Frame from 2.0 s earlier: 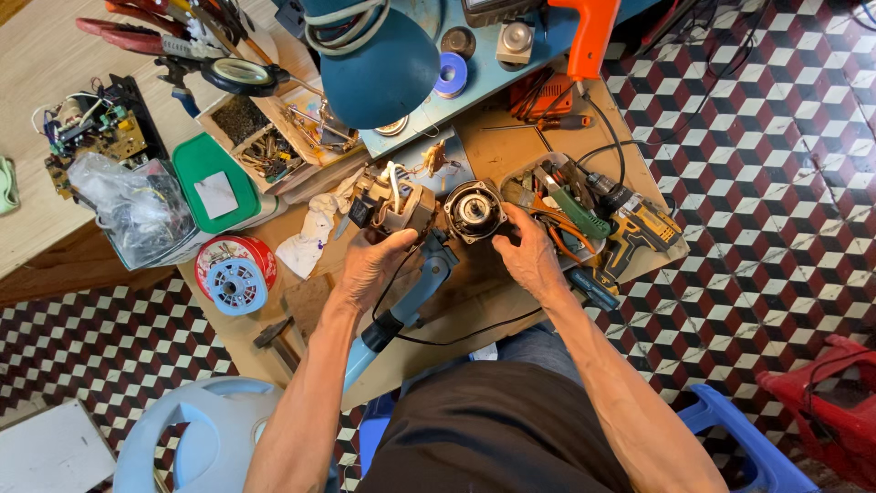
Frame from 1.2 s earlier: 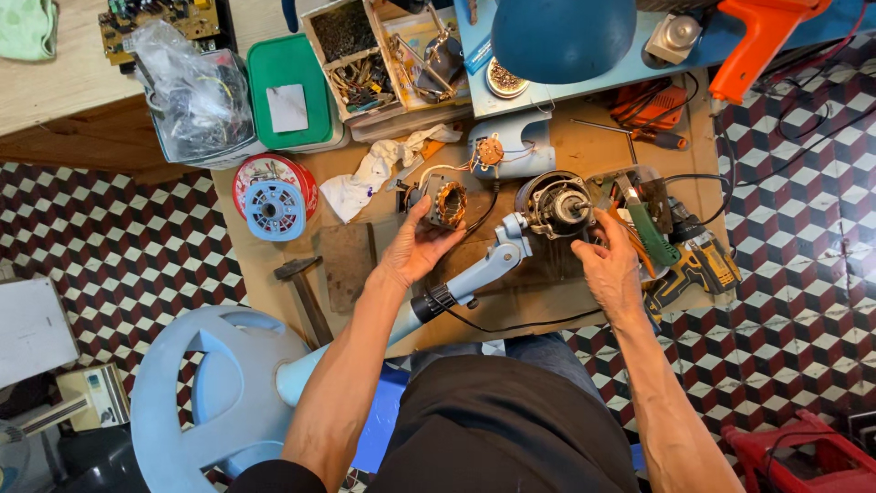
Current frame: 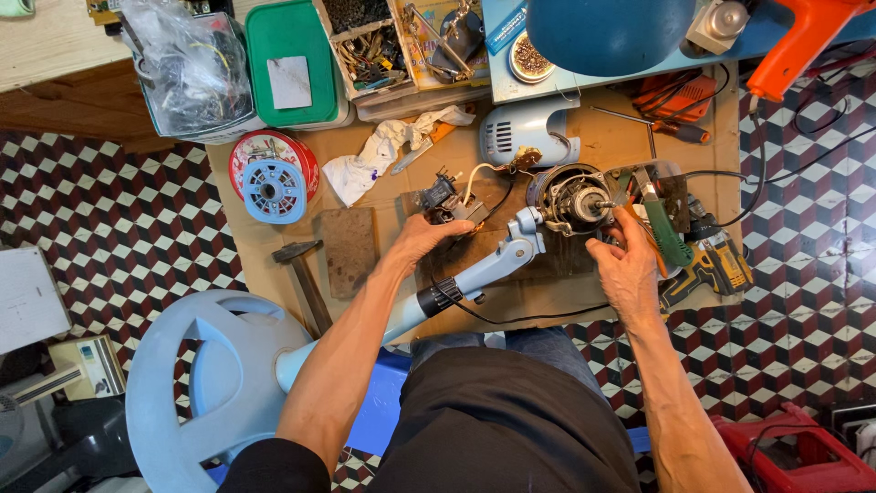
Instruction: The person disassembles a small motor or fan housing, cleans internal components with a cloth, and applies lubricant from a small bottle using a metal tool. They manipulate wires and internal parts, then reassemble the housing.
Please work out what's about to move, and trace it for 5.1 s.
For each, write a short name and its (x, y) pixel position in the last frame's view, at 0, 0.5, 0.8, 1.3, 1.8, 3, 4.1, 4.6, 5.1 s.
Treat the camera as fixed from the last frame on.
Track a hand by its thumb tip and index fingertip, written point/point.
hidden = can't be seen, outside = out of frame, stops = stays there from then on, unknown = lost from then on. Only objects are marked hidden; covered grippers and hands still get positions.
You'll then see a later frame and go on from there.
metal rotor with shaft: (590, 205) (590, 205) (590, 205) (590, 205) (590, 205) (590, 205) (596, 207) (600, 206) (628, 186)
left hand: (468, 229)/(458, 230) (468, 228)/(460, 223) (462, 220)/(445, 214) (452, 222)/(442, 217) (453, 230)/(444, 220) (562, 283)/(526, 239) (579, 244)/(551, 189) stops
right hand: (590, 241)/(615, 207) (593, 243)/(616, 208) (593, 243)/(615, 207) (597, 242)/(623, 208) (597, 245)/(622, 209) (616, 246)/(633, 186) (585, 231)/(589, 192) (590, 229)/(595, 190) (623, 212)/(626, 170)

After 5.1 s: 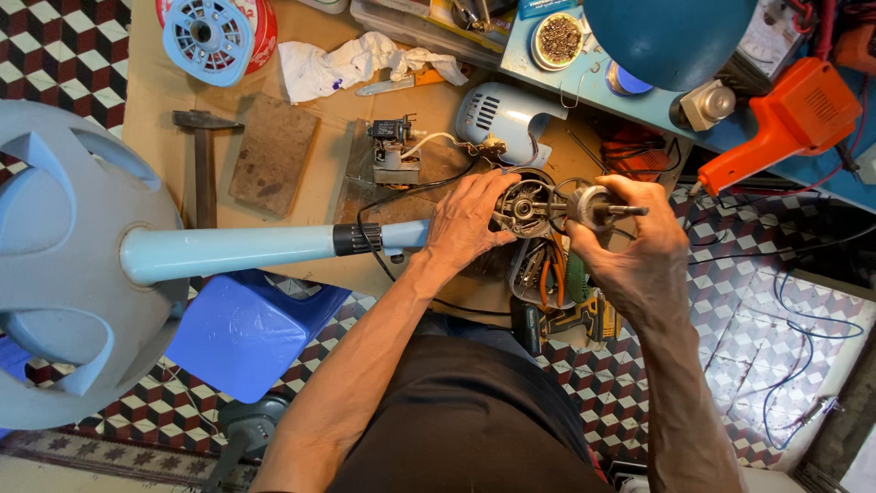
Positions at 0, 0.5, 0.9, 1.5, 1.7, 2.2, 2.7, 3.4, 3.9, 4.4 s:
metal rotor with shaft: (589, 207) (640, 197) (621, 179) (617, 175) (609, 171) (572, 162) (560, 160) (577, 167) (582, 185) (571, 193)
left hand: (510, 244)/(514, 178) (536, 218)/(520, 164) (561, 155)/(574, 141) (560, 148)/(575, 143) (549, 145)/(562, 131) (523, 144)/(530, 136) (509, 142)/(512, 132) (560, 204)/(590, 141) (592, 222)/(608, 156) (591, 229)/(600, 165)
right hand: (577, 227)/(602, 188) (676, 215)/(657, 204) (634, 201)/(632, 168) (621, 203)/(641, 151) (614, 201)/(635, 149) (582, 190)/(612, 137) (575, 186)/(604, 134) (571, 184)/(610, 136) (591, 201)/(619, 154) (590, 200)/(599, 170)

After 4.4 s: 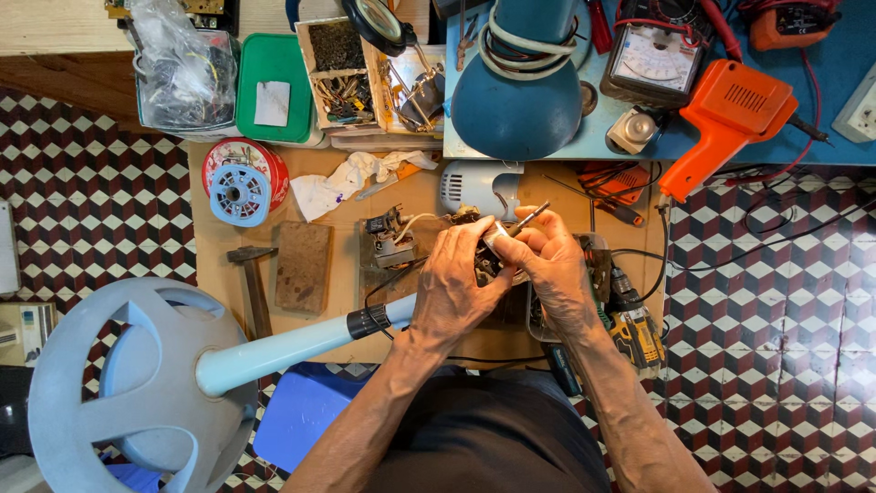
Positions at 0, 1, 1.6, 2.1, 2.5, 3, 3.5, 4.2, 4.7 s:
metal rotor with shaft: (497, 238) (401, 276) (271, 279) (275, 281) (286, 251) (488, 360) (596, 406) (603, 408) (554, 438)
white stained cloth: (345, 179) (345, 179) (339, 186) (373, 185) (386, 168) (565, 384) (634, 427) (656, 424) (613, 440)
left hand: (512, 265)/(491, 215) (419, 291)/(391, 267) (273, 284)/(283, 277) (269, 286)/(289, 277) (285, 267)/(298, 246) (473, 363)/(494, 361) (577, 386)/(601, 406) (598, 444)/(588, 396) (550, 434)/(557, 444)
right hand: (504, 242)/(516, 211) (453, 269)/(450, 233) (391, 188)/(400, 188) (430, 138)/(429, 144) (417, 178)/(416, 171) (621, 351)/(621, 331) (677, 394)/(650, 361) (657, 390)/(638, 378) (614, 421)/(601, 413)

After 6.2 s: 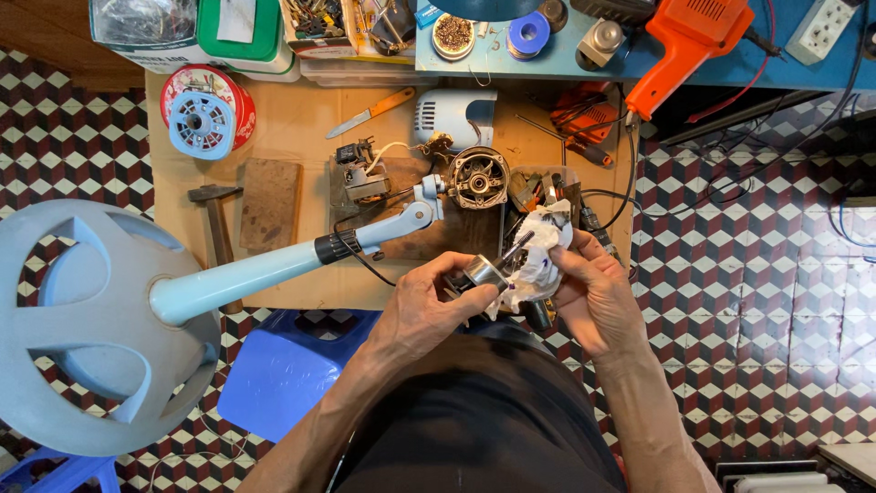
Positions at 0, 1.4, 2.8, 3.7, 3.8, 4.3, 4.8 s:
metal rotor with shaft: (483, 274) (512, 277) (500, 264) (479, 298) (477, 299) (482, 286) (433, 312)
white stained cloth: (537, 257) (530, 254) (550, 274) (543, 284) (543, 287) (538, 301) (498, 310)
left hand: (491, 293)/(484, 270) (495, 266)/(520, 287) (515, 302)/(504, 242) (464, 278)/(497, 302) (462, 279)/(492, 306) (505, 315)/(490, 260) (453, 324)/(457, 313)
right hand: (562, 251)/(560, 230) (574, 253)/(566, 230) (562, 256)/(549, 248) (558, 271)/(541, 261) (557, 274)/(539, 265) (550, 270)/(534, 268) (511, 292)/(496, 281)

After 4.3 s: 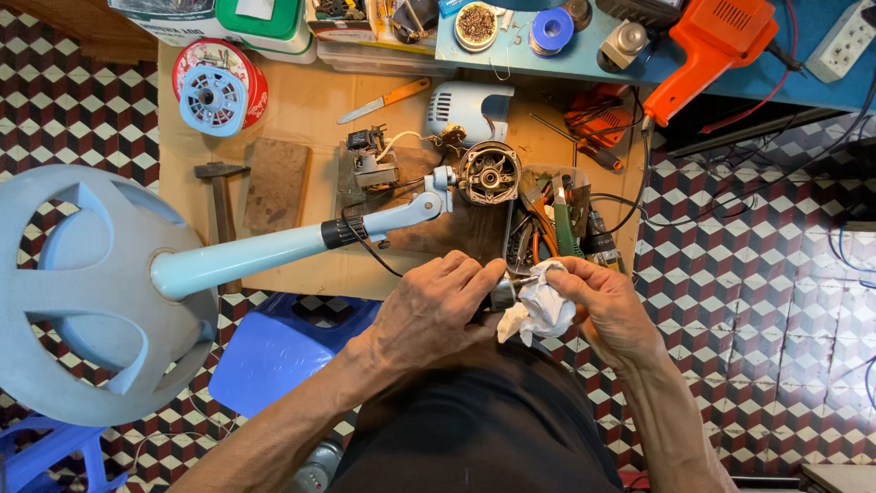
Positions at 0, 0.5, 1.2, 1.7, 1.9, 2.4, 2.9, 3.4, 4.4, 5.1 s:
metal rotor with shaft: (500, 289) (459, 312) (303, 155) (328, 135) (322, 114) (326, 151) stops
white stained cloth: (541, 305) (501, 311) (500, 268) (498, 246) (504, 253) (593, 312) (589, 312) (587, 312) (481, 168) (497, 156)
white stained cloth scrap: hidden hidden hidden hidden hidden (490, 340) (323, 116) (297, 103) (315, 118) (315, 118)
left hand: (510, 317)/(499, 261) (457, 323)/(460, 312) (281, 148)/(267, 121) (320, 128)/(315, 101) (333, 87)/(319, 56) (512, 322)/(523, 312) (279, 112)/(308, 98) (275, 125)/(274, 109) (458, 194)/(476, 179) (482, 182)/(491, 165)
right hand: (555, 274)/(539, 272) (515, 294)/(500, 282) (547, 260)/(547, 248) (547, 260)/(550, 243) (551, 264)/(558, 242) (651, 309)/(648, 295) (751, 346)/(742, 333) (619, 308)/(621, 291) (506, 191)/(525, 175) (519, 172)/(533, 172)

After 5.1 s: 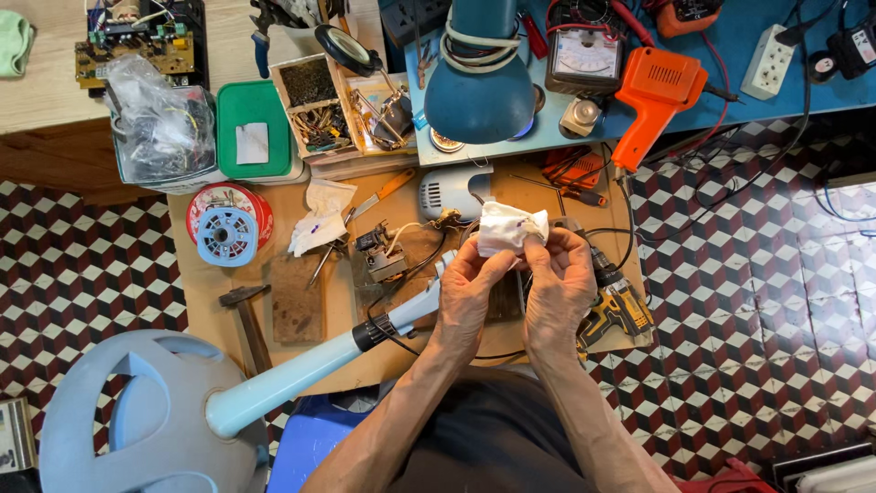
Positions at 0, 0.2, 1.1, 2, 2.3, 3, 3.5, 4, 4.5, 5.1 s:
white stained cloth: (511, 229) (507, 222) (468, 219) (556, 268) (524, 275) (524, 282) (487, 272) (486, 290) (486, 307) (530, 324)
thin metal tool: hidden hidden hidden hidden hidden hidden hidden (547, 276) (544, 285) (594, 314)
left hand: (505, 255)/(507, 236) (499, 244)/(510, 229) (465, 232)/(473, 209) (546, 287)/(548, 278) (522, 291)/(524, 282) (519, 295)/(522, 295) (479, 280)/(485, 281) (467, 291)/(476, 282) (466, 305)/(479, 292) (521, 305)/(537, 307)
right hand: (533, 238)/(543, 233) (528, 238)/(537, 230) (508, 288)/(507, 236) (532, 323)/(542, 273) (510, 299)/(542, 253) (553, 332)/(562, 309) (564, 301)/(569, 308) (540, 295)/(540, 297) (547, 297)/(546, 304) (603, 334)/(593, 339)

